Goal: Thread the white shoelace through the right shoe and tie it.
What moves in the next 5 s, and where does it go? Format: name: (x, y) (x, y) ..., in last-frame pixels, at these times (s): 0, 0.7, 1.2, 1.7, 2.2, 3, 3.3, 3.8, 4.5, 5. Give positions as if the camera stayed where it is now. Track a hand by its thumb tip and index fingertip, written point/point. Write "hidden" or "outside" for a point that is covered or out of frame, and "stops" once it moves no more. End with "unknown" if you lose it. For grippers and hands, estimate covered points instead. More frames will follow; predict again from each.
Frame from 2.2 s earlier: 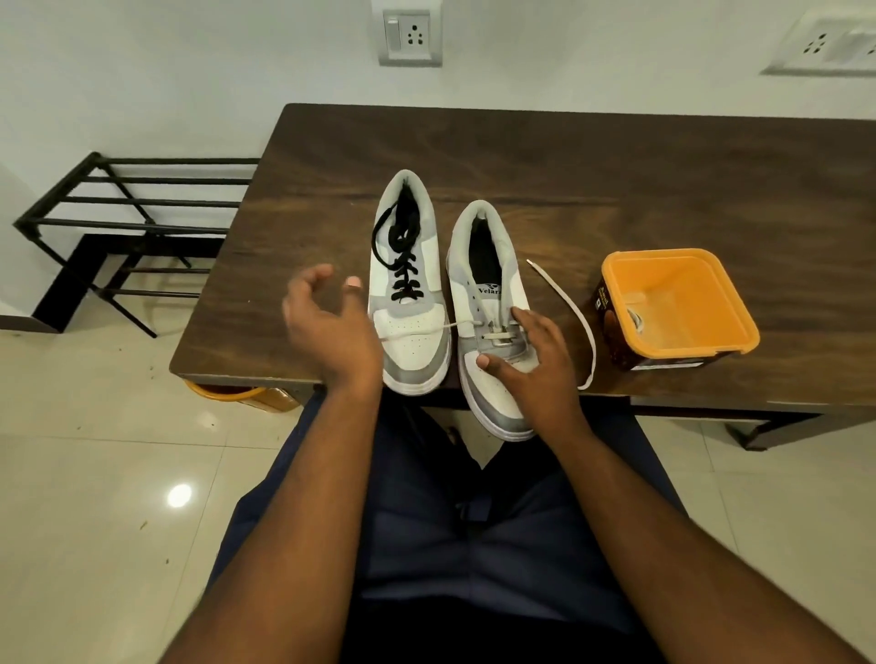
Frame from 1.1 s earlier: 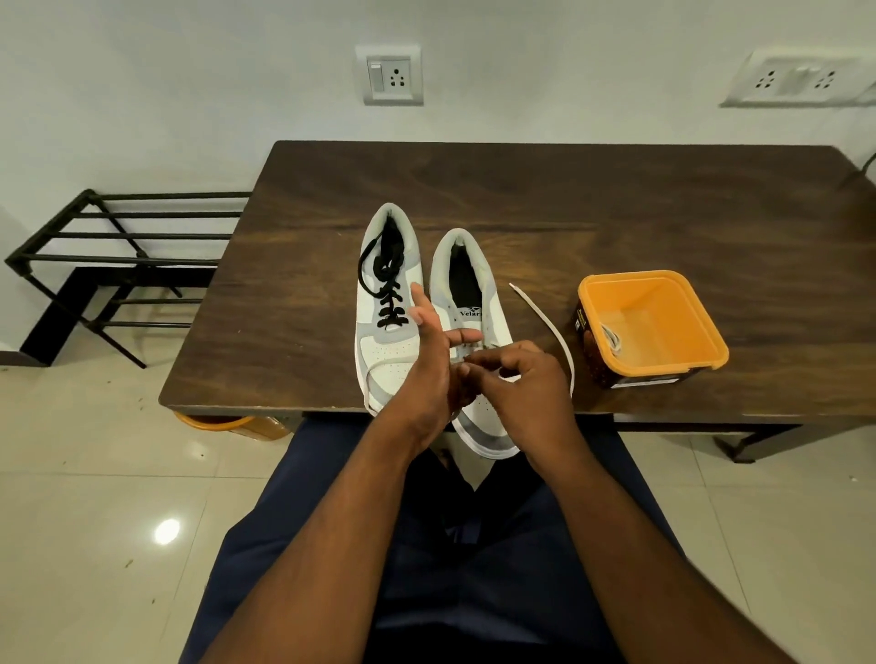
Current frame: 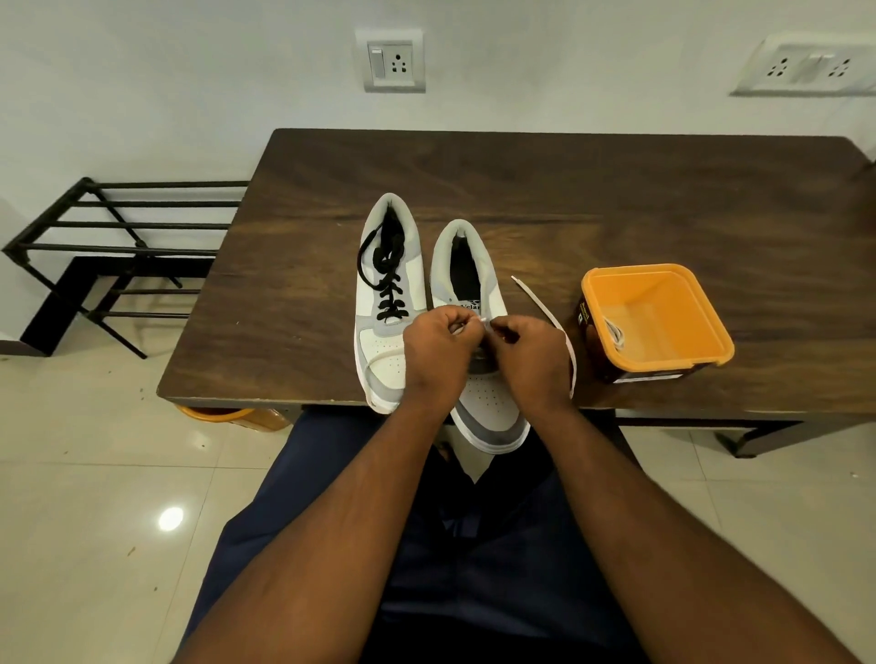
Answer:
white shoelace: (483, 324) (491, 341) (486, 341) (503, 345) (501, 333) (499, 343) (501, 340) (503, 327) (503, 333) (507, 319)
left hand: (476, 324)/(487, 334) (482, 335)/(489, 350) (487, 349)/(479, 325) (487, 354)/(468, 330) (483, 352)/(468, 330) (480, 354)/(468, 334) stops
right hand: (485, 322)/(486, 319) (492, 338)/(493, 329) (495, 331)/(488, 330) (508, 324)/(503, 324) (500, 320)/(502, 318) (494, 326)/(495, 324) (493, 323)/(496, 327) (517, 300)/(521, 304) (493, 326)/(495, 337) (528, 276)/(529, 278)

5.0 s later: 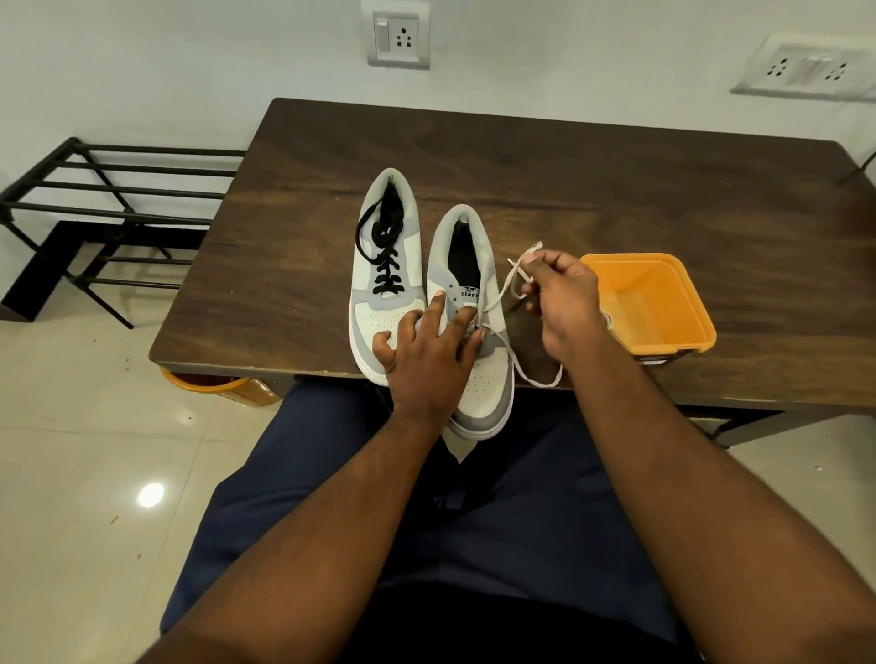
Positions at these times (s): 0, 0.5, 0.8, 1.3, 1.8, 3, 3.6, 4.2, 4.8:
white shoelace: (501, 298) (502, 297) (501, 304) (475, 337) (468, 336) (460, 331) (463, 310) (460, 309) (453, 310)
left hand: (475, 333)/(462, 315) (475, 332)/(463, 314) (473, 334)/(463, 314) (437, 316)/(468, 331) (456, 333)/(467, 346) (449, 317)/(443, 282) (448, 285)/(444, 281) (442, 299)/(439, 285) (446, 320)/(438, 290)
right hand: (523, 257)/(524, 259) (515, 278)/(514, 282) (486, 312)/(491, 333) (473, 324)/(468, 322) (469, 348)/(458, 315) (457, 342)/(452, 337) (480, 306)/(477, 297) (472, 293)/(465, 298) (467, 295)/(462, 298)

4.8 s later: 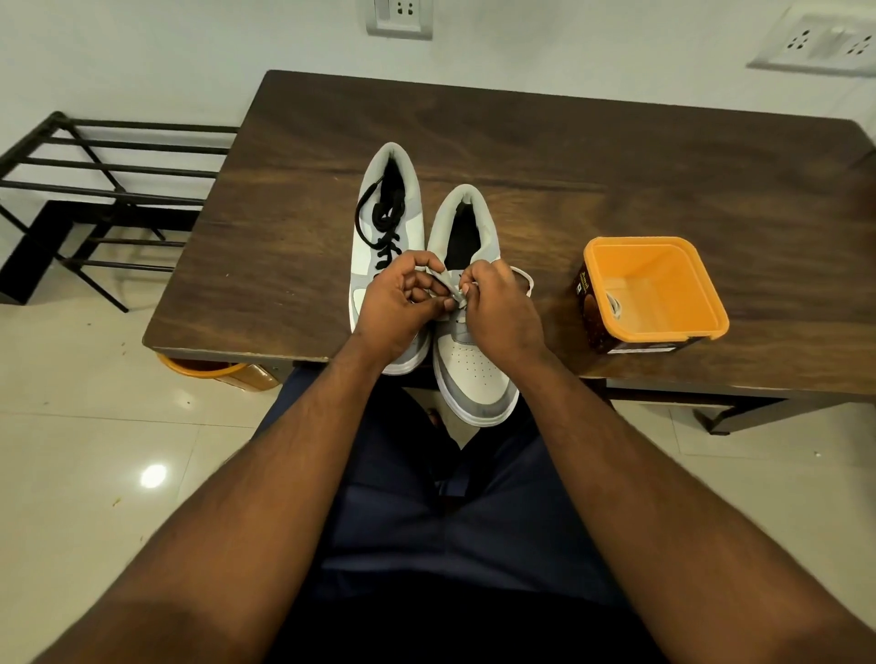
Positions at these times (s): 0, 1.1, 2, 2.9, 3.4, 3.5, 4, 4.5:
left hand: (451, 304)/(443, 273) (402, 280)/(404, 253) (447, 288)/(437, 263) (441, 290)/(441, 286) (451, 293)/(451, 282) (439, 287)/(440, 287) (446, 275)/(447, 296) (434, 283)/(435, 295)
right hand: (472, 279)/(467, 281) (457, 305)/(459, 285) (464, 306)/(469, 282) (467, 307)/(469, 285) (468, 308)/(474, 281) (467, 307)/(469, 282) (496, 284)/(502, 315) (487, 294)/(495, 292)

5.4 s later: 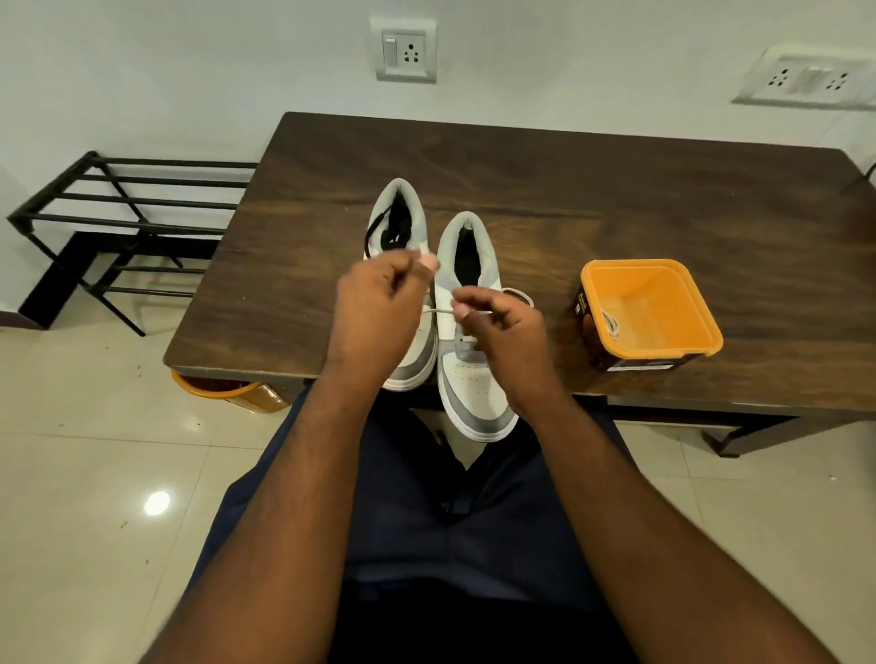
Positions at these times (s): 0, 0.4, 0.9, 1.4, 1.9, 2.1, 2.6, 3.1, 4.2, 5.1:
white shoelace: (452, 311) (471, 329) (468, 327) (471, 335) (476, 314) (479, 308) (487, 315) stops
left hand: (429, 252)/(431, 284) (468, 363)/(469, 363) (458, 296)/(456, 323) (474, 308)/(475, 308) (478, 310)/(464, 303) (473, 312)/(468, 303) (476, 307)/(484, 313) (485, 301)/(483, 292) (481, 329)/(469, 302) (481, 328)/(468, 302)
right hand: (459, 306)/(453, 293) (476, 309)/(472, 298) (467, 319)/(486, 311) (472, 318)/(490, 314) (476, 294)/(482, 301) (485, 297)/(481, 304) (494, 303)/(489, 304) (496, 310)/(486, 310) (498, 304)/(493, 302) (496, 309)/(491, 294)

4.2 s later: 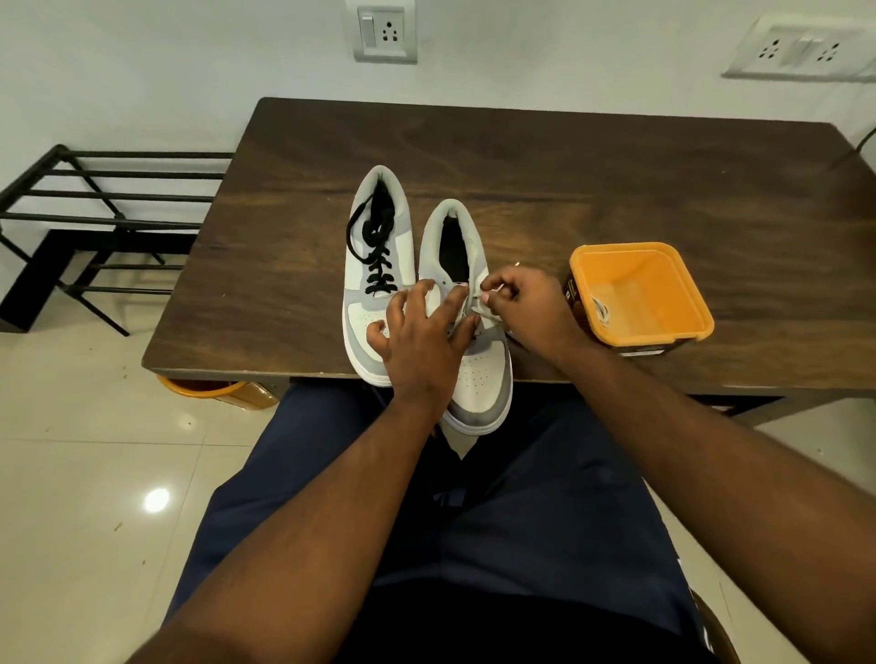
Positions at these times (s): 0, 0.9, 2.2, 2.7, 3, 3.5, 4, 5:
white shoelace: (479, 301) (476, 302) (492, 311) (470, 311) (473, 316) (464, 317) stops
left hand: (469, 319)/(456, 292) (469, 318)/(455, 292) (453, 313)/(453, 281) (468, 318)/(484, 335) (459, 323)/(467, 349) (447, 316)/(451, 337) (445, 333)/(445, 329) (448, 319)/(430, 310)
right hand: (485, 294)/(480, 291) (483, 298)/(478, 283) (501, 348)/(501, 311) (486, 325)/(474, 294) (497, 311)/(496, 276) (476, 305)/(471, 300) (446, 340)/(443, 317) (452, 334)/(448, 320)

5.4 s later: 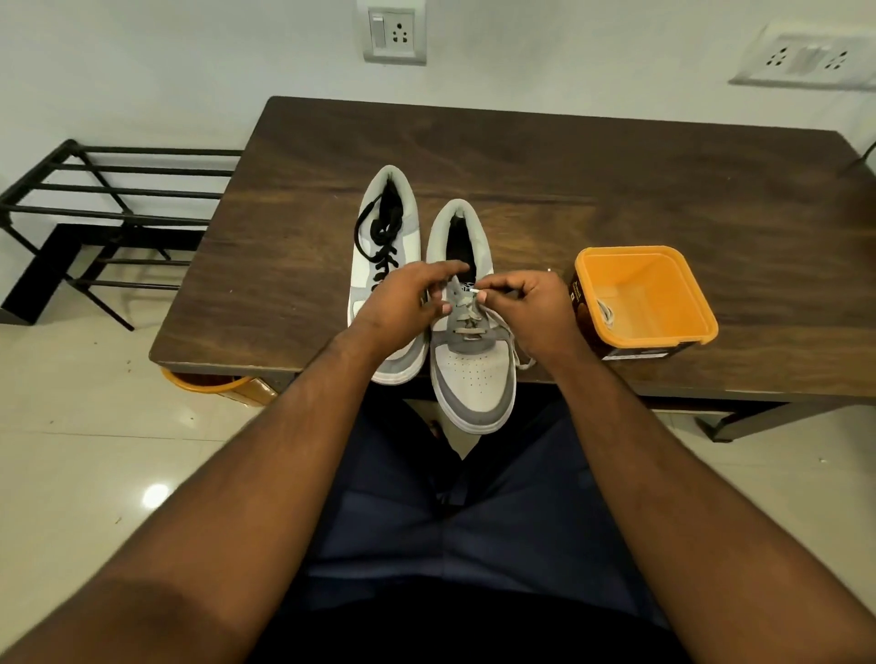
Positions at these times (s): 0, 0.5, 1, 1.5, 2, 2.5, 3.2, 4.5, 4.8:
left hand: (447, 304)/(466, 262) (445, 308)/(448, 274) (442, 300)/(440, 298) (347, 277)/(345, 275) (428, 288)/(437, 290) (444, 294)/(444, 290) (427, 293)/(431, 307) (436, 294)/(446, 297) (449, 290)/(447, 263)
right hand: (482, 292)/(475, 279) (460, 284)/(453, 289) (454, 289)/(447, 288) (463, 321)/(472, 286) (441, 324)/(480, 277) (444, 322)/(476, 278) (447, 321)/(479, 282) (476, 302)/(474, 291) (483, 291)/(476, 280)

